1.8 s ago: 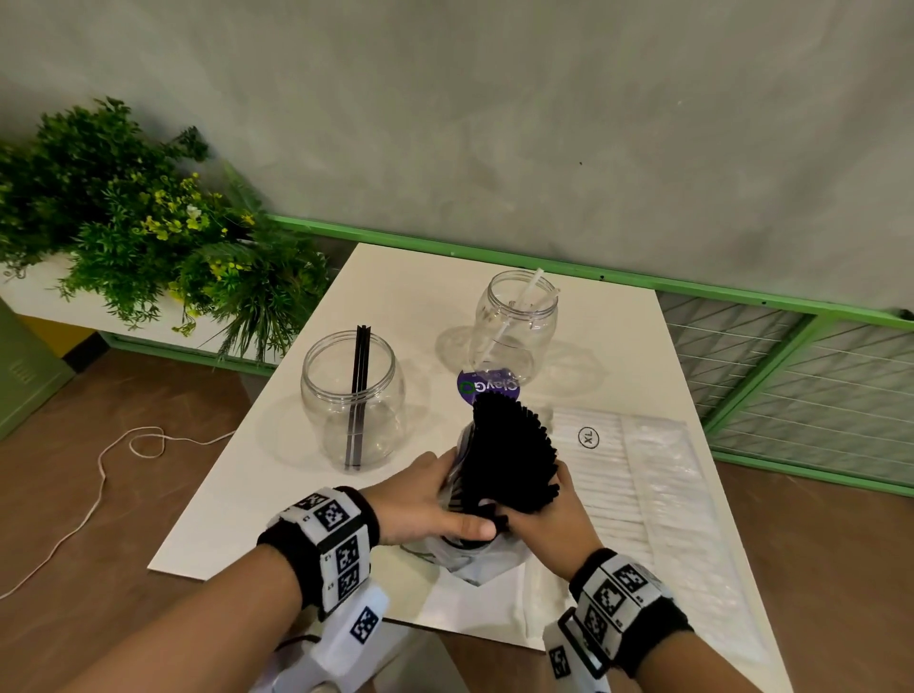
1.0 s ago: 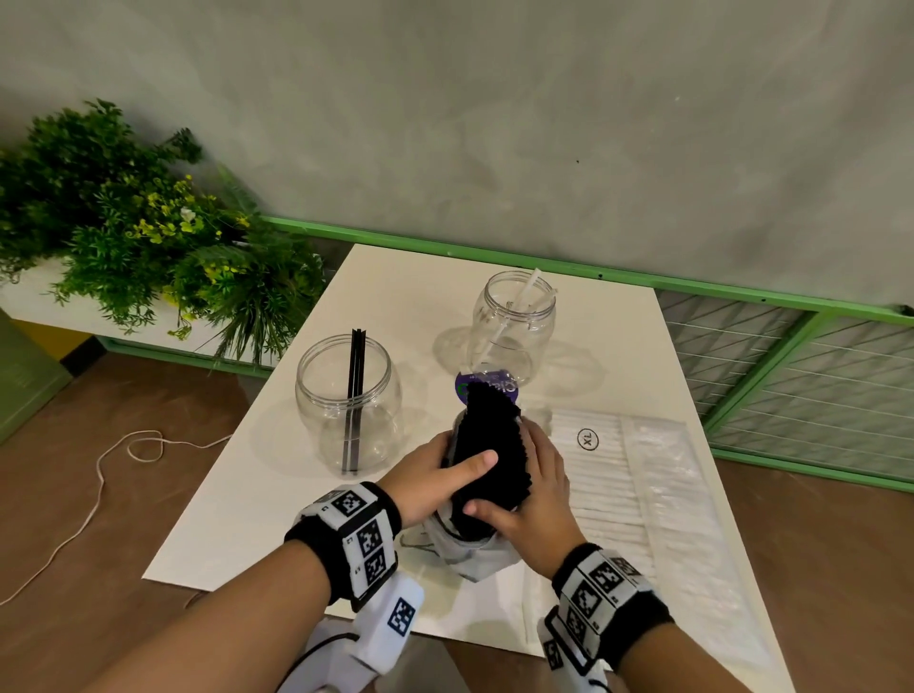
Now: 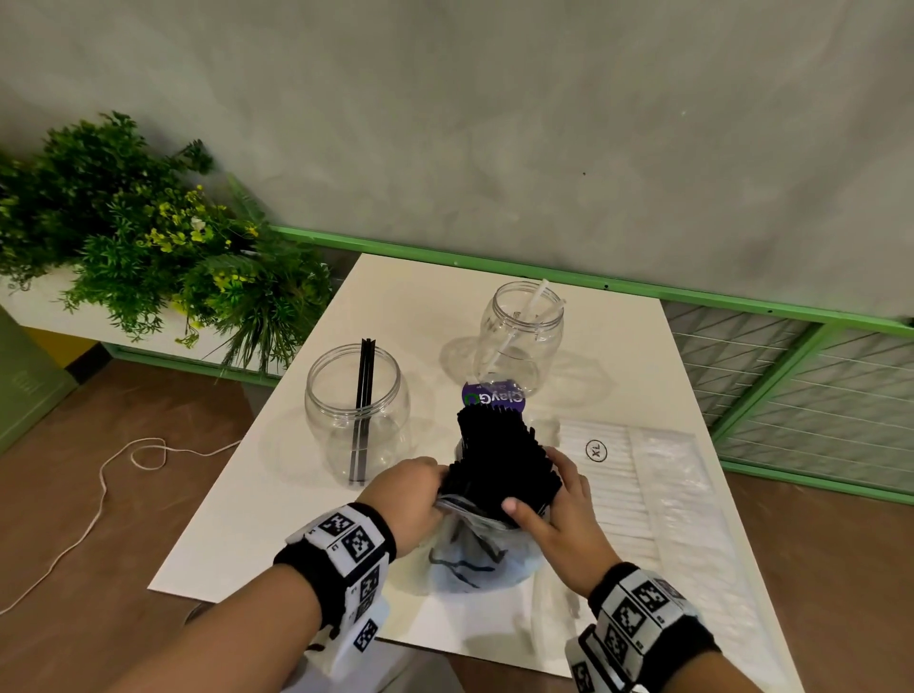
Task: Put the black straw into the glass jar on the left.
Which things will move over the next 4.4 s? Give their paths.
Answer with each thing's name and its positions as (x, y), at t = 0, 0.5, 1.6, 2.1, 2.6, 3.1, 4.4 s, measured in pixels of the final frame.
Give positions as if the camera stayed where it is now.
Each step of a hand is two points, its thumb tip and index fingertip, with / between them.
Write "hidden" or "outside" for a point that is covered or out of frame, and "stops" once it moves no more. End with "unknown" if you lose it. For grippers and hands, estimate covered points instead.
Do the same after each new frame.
plastic bag of black straws: (490, 503) (497, 491) (494, 496) (490, 504) (477, 505) (305, 499) (218, 469)
left hand: (445, 492)/(444, 494) (456, 490)/(456, 495) (460, 504)/(463, 474) (432, 501)/(436, 508) (432, 468)/(441, 483) (255, 465)/(292, 469) (148, 388)/(217, 414)
right hand: (504, 506)/(522, 447) (483, 528)/(510, 472) (500, 523)/(538, 473) (473, 537)/(502, 470) (468, 550)/(478, 483) (296, 529)/(331, 442) (242, 456)/(262, 447)

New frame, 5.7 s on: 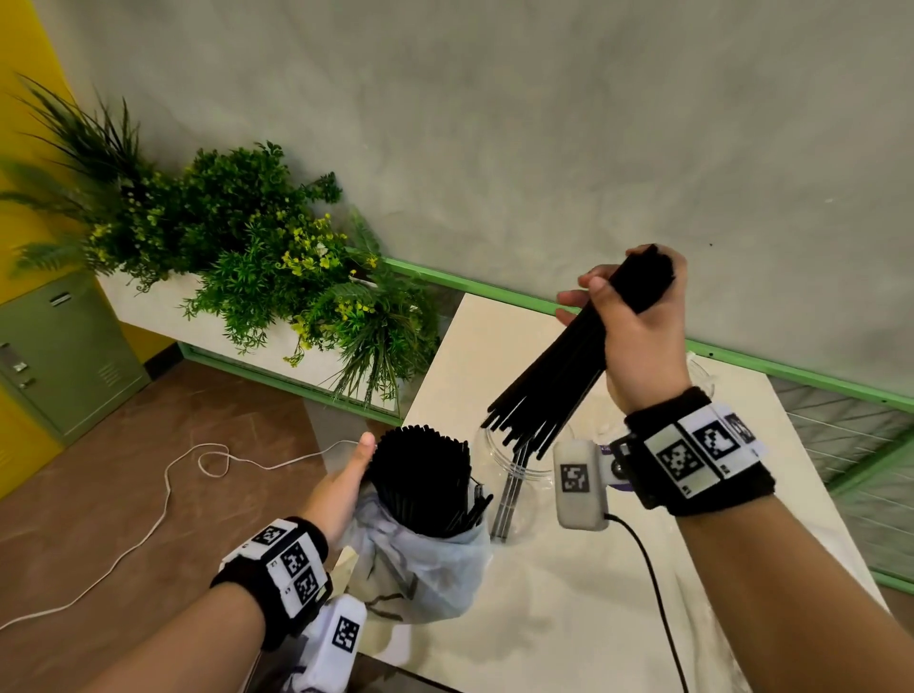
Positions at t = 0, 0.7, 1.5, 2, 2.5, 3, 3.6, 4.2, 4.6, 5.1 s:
bunch of black straws: (574, 357) (547, 444) (538, 457) (526, 462) (520, 471) (526, 465) (524, 475) (530, 470) (534, 462) (525, 468)
left hand: (370, 428)/(379, 449) (379, 435)/(399, 462) (378, 430)/(393, 454) (379, 426)/(396, 452) (380, 431)/(393, 453) (380, 435)/(398, 459) (380, 440)/(397, 461) (382, 437)/(399, 463) (381, 437)/(399, 459) (379, 439)/(394, 454)
right hand: (595, 281)/(629, 254) (544, 408)/(560, 402) (549, 395)/(554, 392) (536, 424)/(530, 405) (496, 439)/(494, 415) (544, 426)/(529, 419) (502, 440)/(481, 410) (523, 427)/(525, 424) (547, 413)/(540, 395) (526, 414)/(518, 406)

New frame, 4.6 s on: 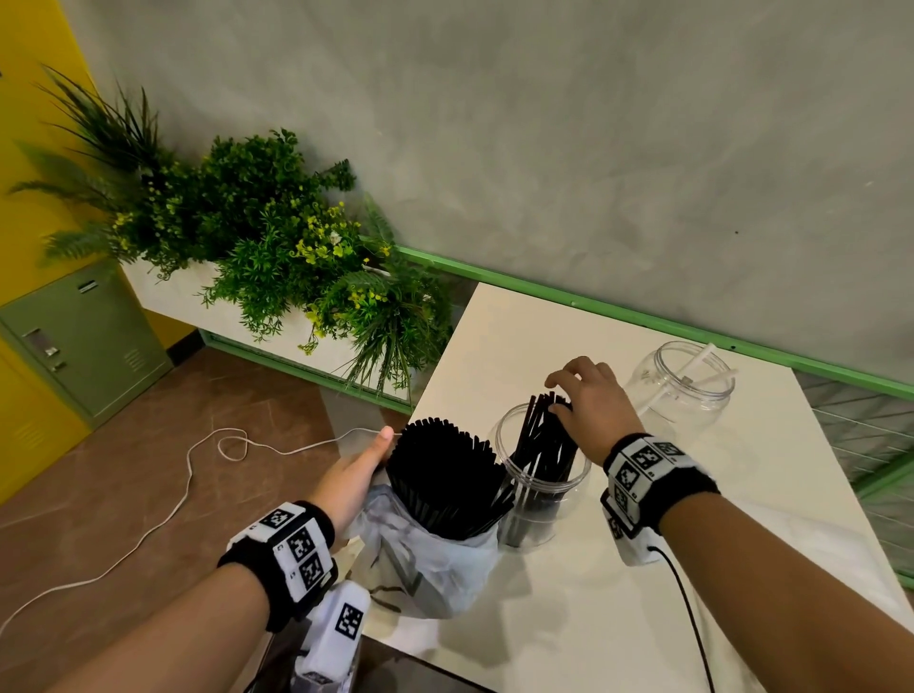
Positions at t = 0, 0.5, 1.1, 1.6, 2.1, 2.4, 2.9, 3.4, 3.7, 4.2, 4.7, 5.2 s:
plastic bag of black straws: (437, 522) (437, 522) (435, 521) (430, 526) (421, 532) (424, 538) (423, 543) (430, 541) (434, 543) (429, 543) (436, 541) (438, 539)
bunch of black straws: hidden hidden hidden hidden hidden hidden (475, 512) (496, 495) (509, 462) (501, 453) (528, 433) (580, 391)
left hand: (388, 426)/(406, 448) (386, 427)/(402, 443) (389, 426)/(406, 452) (403, 493)/(399, 451) (414, 545)/(401, 500) (425, 550)/(408, 503) (431, 548)/(418, 500) (430, 555)/(421, 502) (434, 550)/(423, 498) stops
right hand: (558, 405)/(551, 387) (537, 405)/(529, 397) (549, 404)/(548, 381) (495, 561)/(515, 474) (414, 538)/(436, 471) (425, 544)/(448, 488) (433, 538)/(458, 517) (459, 496)/(474, 493) (493, 423)/(513, 389) (498, 401)/(508, 362) (537, 374)/(553, 329) (602, 334)/(636, 276)

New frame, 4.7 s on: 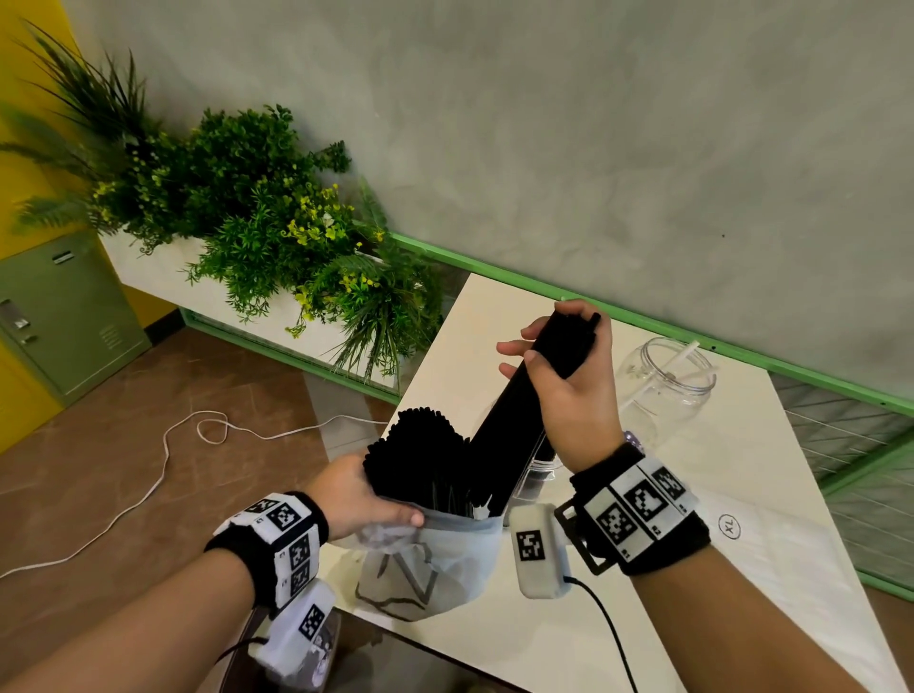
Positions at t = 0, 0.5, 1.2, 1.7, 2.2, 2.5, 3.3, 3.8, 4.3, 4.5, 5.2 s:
bunch of black straws: (523, 414) (575, 375) (572, 401) (534, 435) (542, 435) (542, 435) (539, 423) (540, 433) stops
left hand: (425, 519)/(412, 475) (428, 522)/(417, 480) (431, 515)/(414, 479) (430, 512)/(416, 476) (429, 507)/(415, 471) stops
right hand: (534, 358)/(552, 313) (599, 319)/(636, 264) (604, 363)/(626, 325) (534, 405)/(549, 382) (590, 385)/(608, 363) (593, 397)/(579, 377) (550, 360)/(552, 358) (576, 388)/(584, 382) (563, 400)/(564, 390) (550, 368)/(547, 349) (542, 400)/(543, 364)

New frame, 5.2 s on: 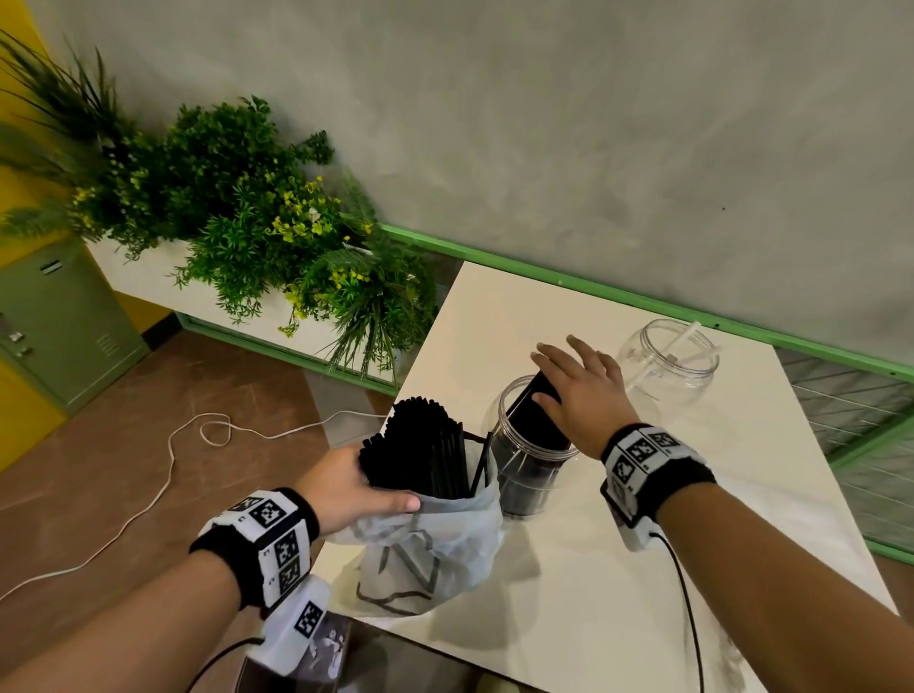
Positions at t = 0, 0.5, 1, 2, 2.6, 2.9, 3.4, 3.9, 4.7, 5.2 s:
plastic bag of black straws: (427, 509) (422, 514) (418, 522) (430, 527) (439, 522) stops
bunch of black straws: hidden hidden hidden hidden hidden hidden (489, 487) (508, 463) (571, 395) (634, 332)
left hand: (421, 506)/(412, 470) (417, 513)/(408, 477) (399, 525)/(397, 490) (381, 496)/(395, 498) (409, 491)/(410, 465) (418, 499)/(414, 484) (421, 512)/(401, 477) (431, 501)/(409, 459) (420, 500)/(410, 460) (428, 504)/(411, 461)
right hand: (538, 393)/(537, 355) (461, 469)/(479, 413) (429, 471)/(460, 396) (428, 543)/(454, 476) (441, 525)/(470, 464) (448, 523)/(474, 484) (451, 514)/(480, 476) (459, 465)/(497, 463) (601, 345)/(679, 272) (676, 293)/(758, 246)

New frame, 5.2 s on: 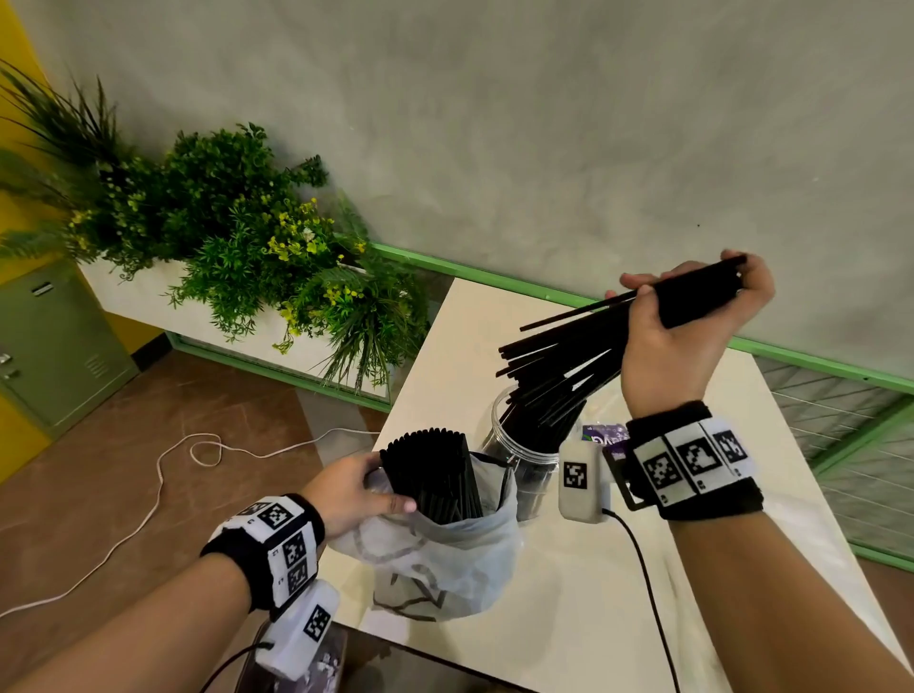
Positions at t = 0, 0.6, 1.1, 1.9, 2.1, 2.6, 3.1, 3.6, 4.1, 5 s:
bunch of black straws: (614, 336) (558, 394) (530, 413) (530, 426) (530, 426) (526, 430) (527, 427) (533, 432) (537, 428) (532, 424)
left hand: (427, 503)/(409, 466) (419, 501)/(408, 467) (417, 499)/(405, 466) (432, 492)/(408, 460) (423, 492)/(408, 460) (415, 498)/(406, 464) (414, 497)/(404, 466) stops
right hand: (651, 299)/(720, 256) (579, 361)/(599, 330) (536, 371)/(550, 344) (552, 410)/(557, 411) (545, 427)/(541, 425) (511, 378)/(503, 377) (530, 358)/(522, 367) (553, 375)/(545, 375) (552, 394)/(558, 363) (533, 373)/(537, 364)

